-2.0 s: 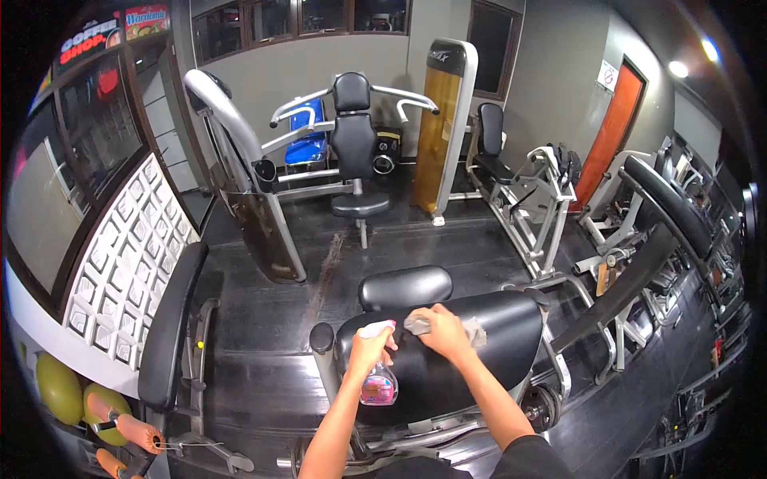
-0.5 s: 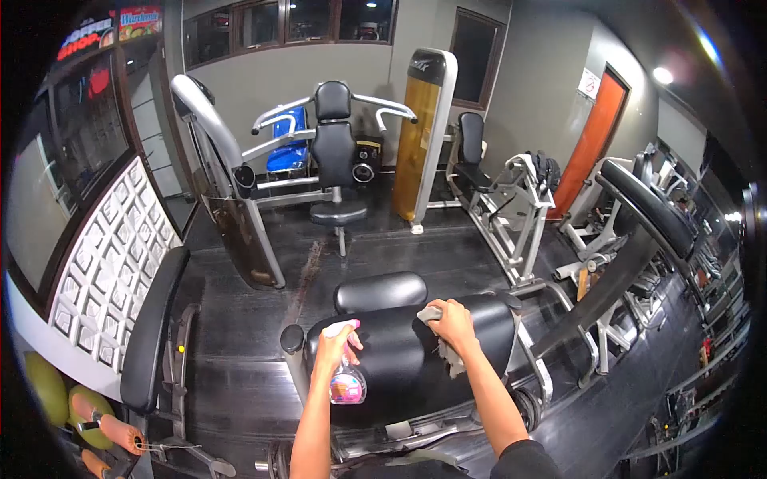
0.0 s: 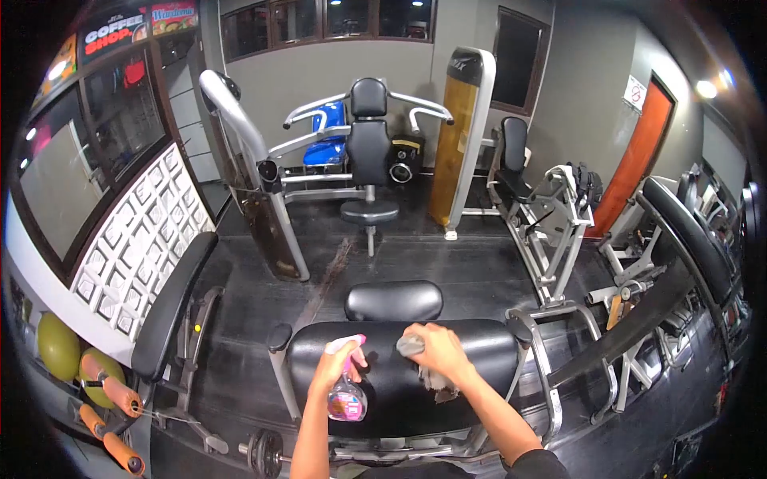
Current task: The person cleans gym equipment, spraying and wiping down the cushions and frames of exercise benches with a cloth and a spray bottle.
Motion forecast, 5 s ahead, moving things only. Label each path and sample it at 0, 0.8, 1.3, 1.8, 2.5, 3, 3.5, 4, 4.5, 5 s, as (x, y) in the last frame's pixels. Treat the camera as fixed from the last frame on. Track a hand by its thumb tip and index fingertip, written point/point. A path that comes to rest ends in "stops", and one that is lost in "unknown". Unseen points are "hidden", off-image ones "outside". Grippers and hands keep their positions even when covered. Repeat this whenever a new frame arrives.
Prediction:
clear spray bottle with pink nozzle: (348, 390) (355, 388) (355, 387) (356, 387) (356, 387) (357, 386) (384, 388) (397, 386) stops
gray cleaning cloth: (425, 359) (434, 347) (425, 354) (420, 351) (448, 360) (442, 359) (444, 340) (456, 336) (487, 341) (488, 349)
left hand: (356, 341)/(365, 345) (368, 336)/(374, 348) (368, 335)/(373, 347) (368, 336)/(373, 346) (368, 336)/(373, 340) (367, 337)/(371, 341) (401, 336)/(406, 344) (418, 336)/(420, 346) stops
right hand: (410, 351)/(408, 334) (412, 331)/(410, 319) (409, 353)/(401, 342) (406, 354)/(401, 343) (436, 354)/(433, 339) (427, 358)/(425, 346) (424, 328)/(424, 319) (438, 322)/(441, 314) (479, 327)/(482, 318) (482, 343)/(482, 332)

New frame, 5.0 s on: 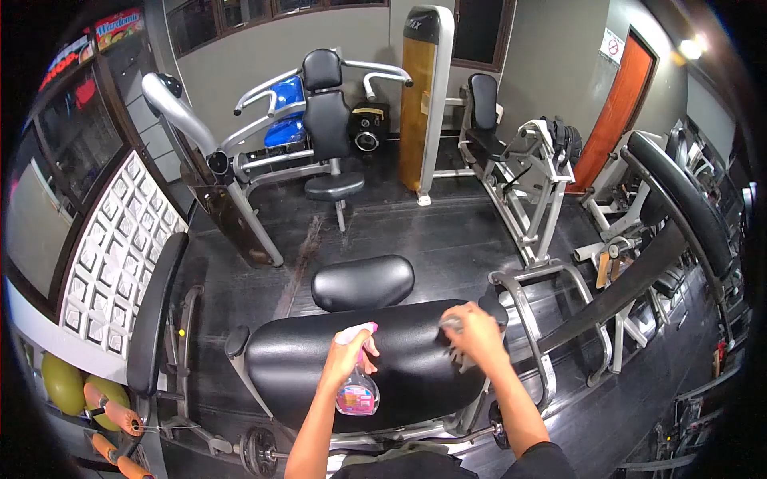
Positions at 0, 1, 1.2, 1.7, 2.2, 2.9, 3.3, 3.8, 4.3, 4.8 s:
clear spray bottle with pink nozzle: (357, 383) (389, 383) (398, 373) (398, 370) (399, 369) (399, 368) (399, 369) (398, 368) (416, 390) (407, 390)
gray cleaning cloth: (455, 335) (456, 339) (478, 346) (463, 314) (474, 313) (475, 309) (488, 342) (483, 328) (509, 379) (498, 367)
left hand: (369, 328)/(378, 333) (413, 330)/(416, 345) (423, 316)/(425, 333) (423, 312)/(424, 323) (418, 313)/(423, 320) (417, 311)/(422, 323) (418, 309)/(422, 319) (418, 309)/(420, 319) (450, 353)/(447, 361) (441, 347)/(438, 359)
right hand: (449, 329)/(448, 316) (446, 331)/(448, 318) (467, 337)/(471, 323) (448, 303)/(451, 291) (464, 297)/(464, 290) (459, 301)/(460, 292) (480, 332)/(482, 320) (476, 318)/(480, 307) (505, 374)/(513, 361) (497, 356)/(511, 345)

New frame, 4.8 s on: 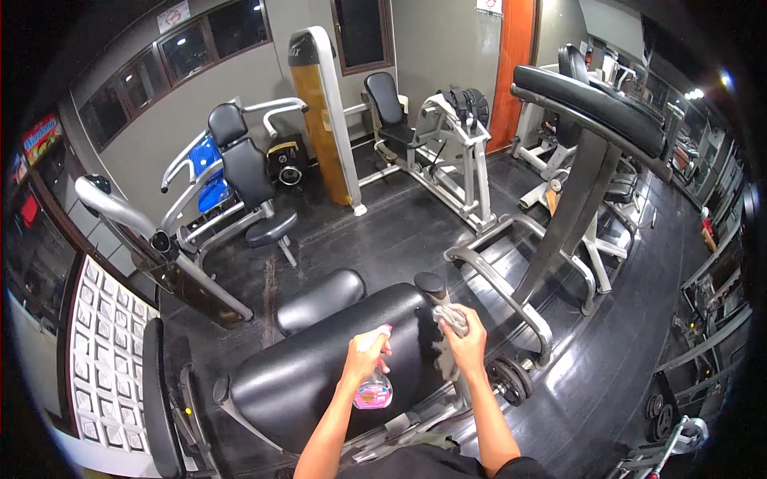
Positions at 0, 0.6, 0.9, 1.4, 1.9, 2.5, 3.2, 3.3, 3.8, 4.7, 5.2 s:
clear spray bottle with pink nozzle: (373, 381) (373, 380) (374, 379) (375, 379) (340, 396) (328, 398) (329, 399) (329, 399) (318, 412) (292, 421) (288, 421)
gray cleaning cloth: (449, 332) (433, 329) (418, 331) (415, 316) (428, 316) (418, 322) (392, 328) (376, 349) (372, 338) (345, 380) (326, 383)
left hand: (386, 332)/(391, 345) (372, 333)/(384, 338) (372, 333)/(383, 339) (373, 334)/(385, 340) (322, 350)/(337, 358) (315, 354)/(327, 358) (314, 359)/(324, 352) (314, 359)/(325, 352) (300, 374)/(313, 372) (287, 383)/(300, 383) (283, 379)/(297, 391)
right hand: (443, 322)/(453, 307) (429, 327)/(431, 308) (409, 337)/(407, 317) (407, 318)/(410, 299) (421, 317)/(423, 297) (410, 319)/(410, 300) (383, 330)/(381, 311) (361, 355)/(354, 336) (366, 340)/(364, 322) (341, 381)/(332, 363) (323, 382)/(314, 366)

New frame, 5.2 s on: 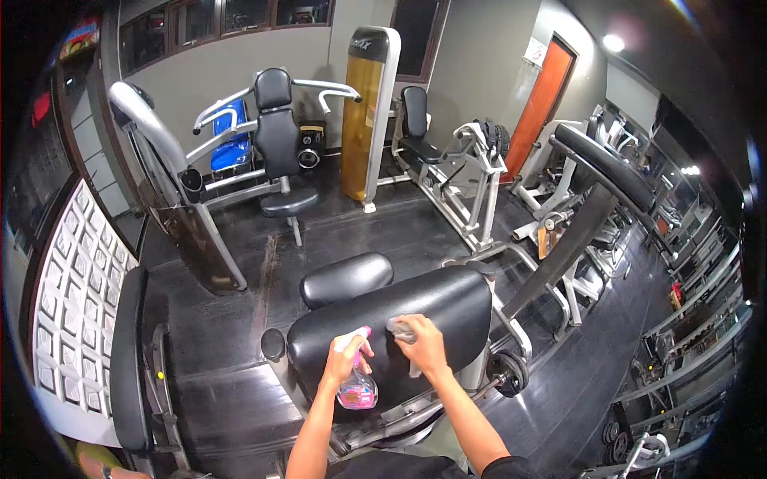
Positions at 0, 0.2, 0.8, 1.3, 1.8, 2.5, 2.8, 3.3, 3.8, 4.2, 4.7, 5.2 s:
clear spray bottle with pink nozzle: (357, 380) (356, 380) (343, 392) (322, 396) (319, 396) (305, 399) (295, 394) stops
gray cleaning cloth: (405, 339) (425, 327) (411, 328) (406, 335) (398, 338) (374, 334) (356, 362) (344, 362) (329, 366) (312, 348) (323, 356) (339, 382)
left hand: (362, 333)/(370, 347) (363, 333)/(370, 350) (345, 344)/(355, 352) (318, 353)/(330, 363) (312, 355)/(326, 360) (295, 362)/(306, 355) (288, 364)/(298, 354) (275, 369)/(296, 375) stops
right hand: (399, 339)/(399, 321) (418, 317)/(424, 301) (404, 323)/(408, 306) (398, 324)/(401, 307) (391, 329)/(388, 313) (364, 329)/(364, 312) (353, 364)/(341, 349) (339, 364)/(325, 349) (324, 369)/(309, 354) (305, 350)/(294, 333) (320, 355)/(303, 341) (350, 390)/(321, 379)

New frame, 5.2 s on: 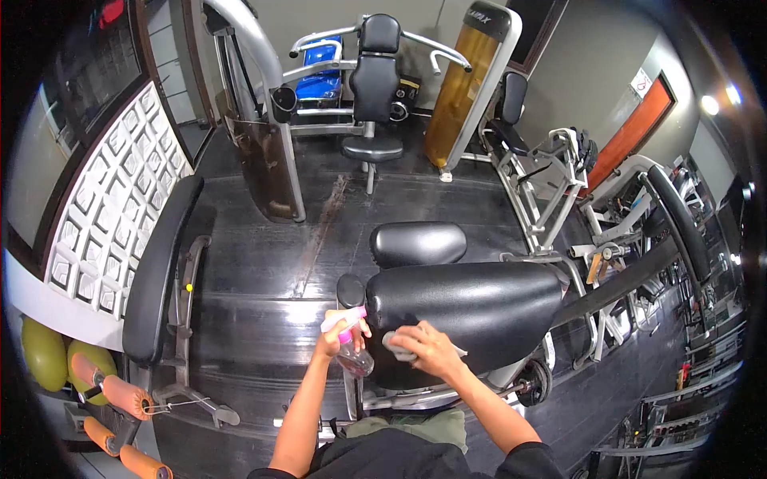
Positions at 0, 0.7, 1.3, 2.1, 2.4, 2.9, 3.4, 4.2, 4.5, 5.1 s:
clear spray bottle with pink nozzle: (352, 351) (352, 351) (360, 356) (396, 363) (394, 361) (391, 363) (391, 362) (415, 363) (434, 361) (433, 365)
gray cleaning cloth: (407, 347) (424, 342) (452, 342) (483, 346) (435, 346) (458, 337) (485, 331) (461, 354) (507, 331) (511, 328)
left hand: (347, 319)/(365, 325) (346, 319)/(362, 328) (366, 326)/(380, 326) (422, 332)/(424, 336) (399, 329)/(408, 337) (397, 331)/(405, 341) (399, 330)/(406, 341) (441, 328)/(438, 338) (462, 328)/(461, 339) (460, 331)/(455, 345)
right hand: (413, 357)/(392, 340) (423, 346)/(419, 329) (450, 340)/(454, 322) (478, 344)/(492, 329) (423, 350)/(426, 331) (450, 338)/(458, 320) (483, 329)/(495, 315) (456, 358)/(463, 342) (507, 325)/(519, 315) (507, 326)/(519, 314)

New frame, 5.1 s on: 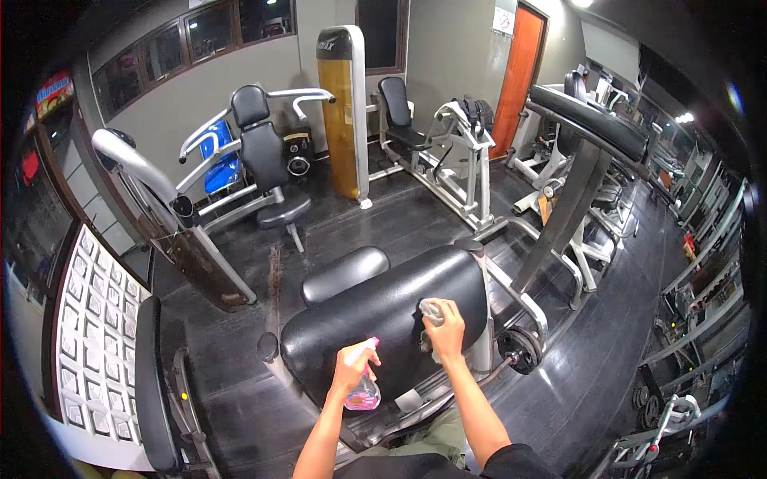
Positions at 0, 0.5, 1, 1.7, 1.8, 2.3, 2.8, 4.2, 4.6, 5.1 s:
clear spray bottle with pink nozzle: (362, 384) (361, 385) (365, 384) (410, 358) (420, 354) (427, 350) stops
gray cleaning cloth: (430, 321) (440, 320) (444, 334) (457, 297) (450, 300) (453, 308) (468, 288) (485, 305) (482, 281) (484, 319)
left hand: (372, 346)/(378, 359) (373, 344)/(378, 359) (376, 346)/(381, 354) (417, 316)/(422, 324) (425, 312)/(428, 315) (426, 317)/(432, 322) (425, 317)/(429, 315) (427, 317)/(430, 322) (425, 317)/(427, 314) (424, 317)/(426, 314)
right hand: (425, 321)/(431, 305) (438, 311)/(442, 294) (443, 329)/(437, 312) (456, 294)/(455, 278) (447, 302)/(447, 287) (451, 314)/(450, 296) (464, 289)/(464, 272) (479, 303)/(484, 292) (478, 273)/(480, 261) (478, 317)/(482, 303)

